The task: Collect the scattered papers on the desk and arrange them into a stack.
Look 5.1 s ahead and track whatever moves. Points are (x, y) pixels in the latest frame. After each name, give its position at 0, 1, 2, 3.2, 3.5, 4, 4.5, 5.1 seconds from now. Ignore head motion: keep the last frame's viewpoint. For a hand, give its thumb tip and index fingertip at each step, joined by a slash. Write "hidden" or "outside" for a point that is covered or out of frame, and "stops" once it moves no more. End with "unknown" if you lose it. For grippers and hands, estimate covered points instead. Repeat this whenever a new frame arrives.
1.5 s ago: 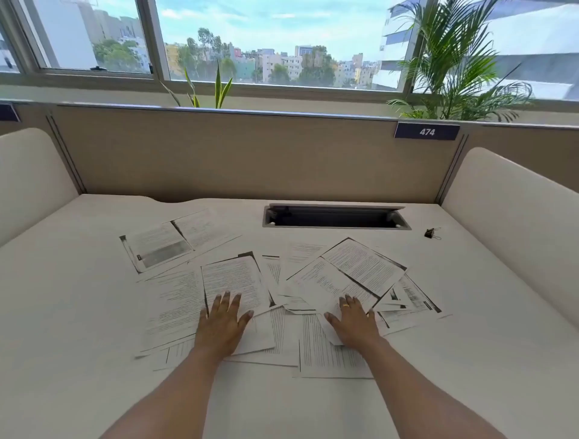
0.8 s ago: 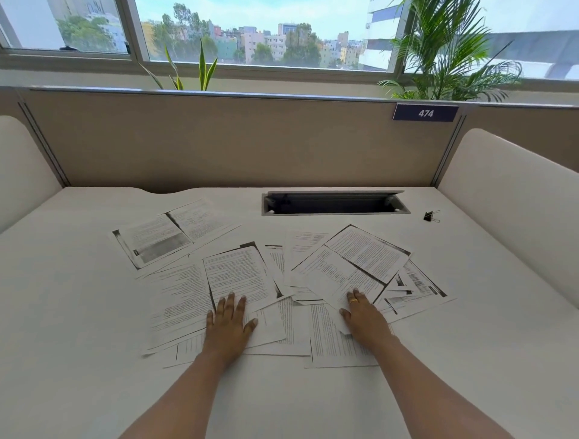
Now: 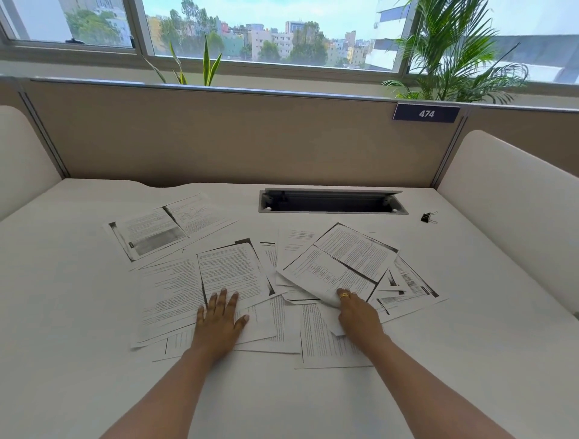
printed sheet with handwritten notes: (339, 264) (302, 290) (290, 267) (315, 292) (317, 291) (320, 287) (325, 285) (328, 281)
printed text sheet with black corner marks: (203, 287) (203, 287) (203, 287) (203, 287) (203, 287) (203, 287) (201, 284) (221, 236)
left hand: (245, 312)/(233, 287) (251, 285)/(249, 295) (283, 302)/(289, 279) (222, 317)/(206, 290) (221, 313)/(204, 289) (215, 313)/(203, 291) (195, 311)/(202, 290) (193, 231)/(202, 223)
right hand: (348, 304)/(342, 284) (357, 314)/(336, 306) (339, 283)/(335, 283) (364, 319)/(365, 308) (365, 321)/(366, 310) (365, 318)/(364, 308) (367, 316)/(366, 306) (372, 316)/(369, 304)

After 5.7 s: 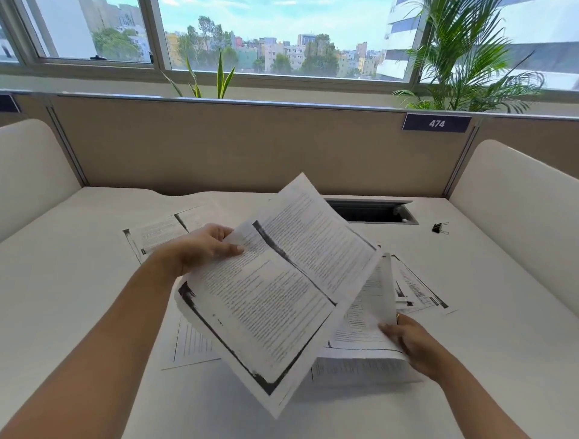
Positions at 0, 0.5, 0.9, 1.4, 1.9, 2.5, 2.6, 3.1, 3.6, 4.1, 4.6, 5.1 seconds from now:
printed sheet with handwritten notes: (366, 317) (360, 351) (373, 319) (367, 344) (347, 361) hidden hidden hidden hidden hidden hidden hidden
printed text sheet with black corner marks: (280, 281) (273, 318) (296, 287) (294, 303) (284, 313) (277, 304) (276, 305) (274, 305) (276, 308) stops
printed text sheet with blue pen note: (354, 255) (354, 255) (354, 255) (354, 255) (354, 255) (354, 255) (354, 255) (354, 255) (354, 255) (354, 255) (350, 250) (347, 218)
left hand: (243, 252)/(249, 253) (239, 283)/(241, 269) (230, 265)/(205, 242) (237, 324)/(245, 307) (231, 328)/(238, 322) (229, 326)/(230, 312) (229, 326)/(229, 313) (227, 328)/(229, 315) (229, 330)/(230, 318) stops
right hand: (378, 328)/(368, 320) (373, 337)/(362, 327) (381, 332)/(370, 321) (385, 299)/(368, 305) (354, 333)/(345, 315) (390, 296)/(399, 292) (385, 296)/(400, 290) (372, 293)/(402, 282) (371, 297)/(407, 283) (371, 298)/(406, 285) (374, 293)/(390, 289) (375, 208)/(370, 202)

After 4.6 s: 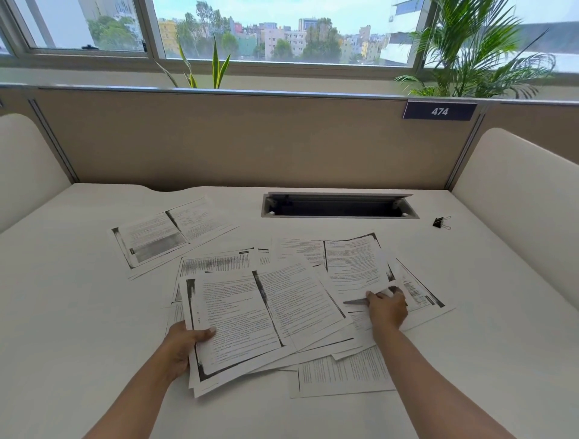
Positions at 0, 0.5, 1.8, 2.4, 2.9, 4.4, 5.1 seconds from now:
printed text sheet with blue pen note: (330, 264) (322, 232) (301, 344) (279, 342) (280, 338) (279, 340) (243, 368)
printed text sheet with thick black center stripe: hidden hidden (333, 271) (333, 271) (333, 271) (353, 252) (294, 302)
left hand: (217, 335)/(218, 323) (217, 335)/(215, 323) (241, 303)/(247, 304) (208, 317)/(211, 320) stops
right hand: (369, 293)/(387, 289) (369, 206)/(363, 200) (269, 260)/(259, 256) (367, 292)/(372, 280) (368, 304)/(404, 288) (383, 242)/(383, 238) (324, 322)/(325, 311)

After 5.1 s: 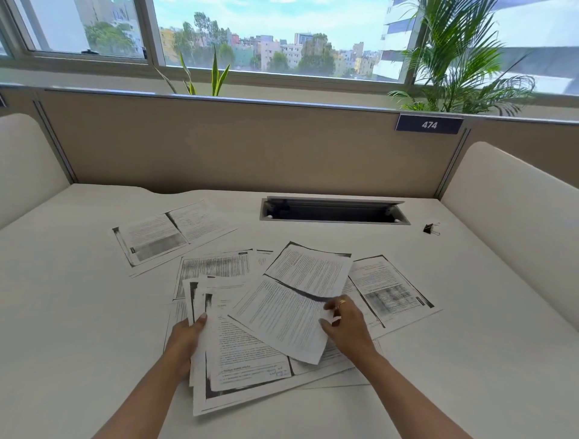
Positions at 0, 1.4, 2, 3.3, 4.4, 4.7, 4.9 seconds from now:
printed text sheet with thick black center stripe: (297, 294) (309, 344) (284, 352) (314, 313) (331, 294) stops
printed sheet with dark shaded table: (210, 269) (210, 269) (210, 269) (210, 269) (204, 293) (203, 286) (219, 290)
left hand: (206, 314)/(209, 317) (213, 316)/(218, 319) (224, 329)/(223, 322) (215, 321)/(221, 316) (214, 315)/(215, 312) (209, 293)/(210, 310) (214, 280)/(222, 283)
right hand: (321, 319)/(323, 308) (342, 290)/(321, 279) (317, 291)/(308, 276) (364, 316)/(367, 308) (378, 311)/(386, 309) stops

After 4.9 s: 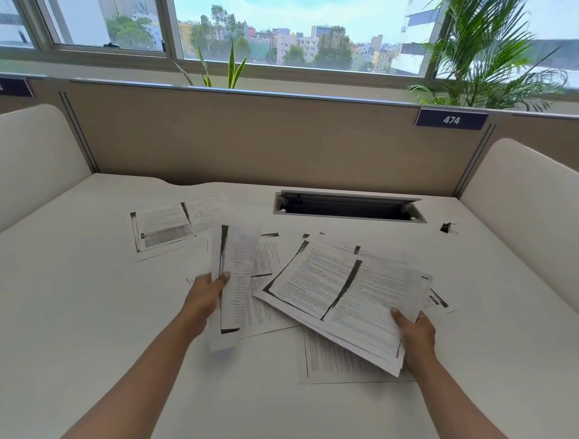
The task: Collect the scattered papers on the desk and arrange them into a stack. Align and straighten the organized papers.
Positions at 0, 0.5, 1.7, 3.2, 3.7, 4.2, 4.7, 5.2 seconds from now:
printed text sheet with thick black center stripe: (342, 291) (372, 305) hidden hidden hidden hidden hidden hidden
printed sheet with dark shaded table: (233, 281) (295, 265) (315, 306) (315, 278) (319, 282) (314, 280) (310, 286) (326, 280)
left hand: (228, 271)/(236, 274) (255, 254)/(268, 250) (249, 290)/(256, 289) (264, 292)/(263, 259) (270, 297)/(263, 267) (260, 296)/(261, 275) (256, 282)/(261, 276) (231, 291)/(232, 284)
right hand: (390, 309)/(397, 306) (387, 312)/(389, 306) (378, 299)/(368, 295) (371, 294)/(367, 268) (370, 305)/(366, 279) (370, 309)/(364, 280) (370, 296)/(365, 291) (383, 305)/(385, 294)

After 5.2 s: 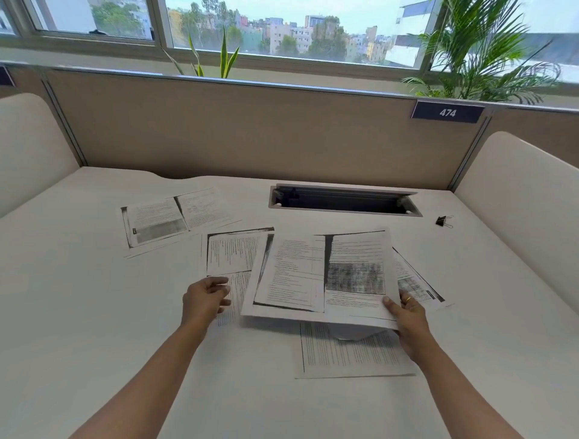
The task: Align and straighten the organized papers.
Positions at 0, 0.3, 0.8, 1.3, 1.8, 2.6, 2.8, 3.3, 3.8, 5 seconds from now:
printed sheet with dark shaded table: (325, 276) (324, 284) (322, 290) (323, 290) (333, 278) (343, 273) (335, 278) (362, 282) (366, 283) (374, 276)
printed sheet with library stamp: (235, 271) (235, 271) (235, 271) (235, 276) (239, 271) (181, 261) (218, 263) (281, 278) (279, 278) (288, 293)
left hand: (227, 287)/(228, 280) (225, 293)/(206, 281) (217, 288)/(205, 285) (214, 302)/(210, 290) (205, 301)/(202, 288) (195, 291)/(193, 280) (228, 296)/(231, 289) (296, 316)/(303, 325) (225, 262)/(217, 255) (219, 274)/(222, 274)
right hand: (380, 298)/(381, 288) (380, 305)/(383, 296) (377, 308)/(381, 297) (377, 308)/(383, 296) (385, 308)/(389, 298) (391, 308)/(395, 298) (386, 307)/(388, 298) (381, 305)/(382, 296) (378, 303)/(379, 295) (373, 301)/(367, 287)

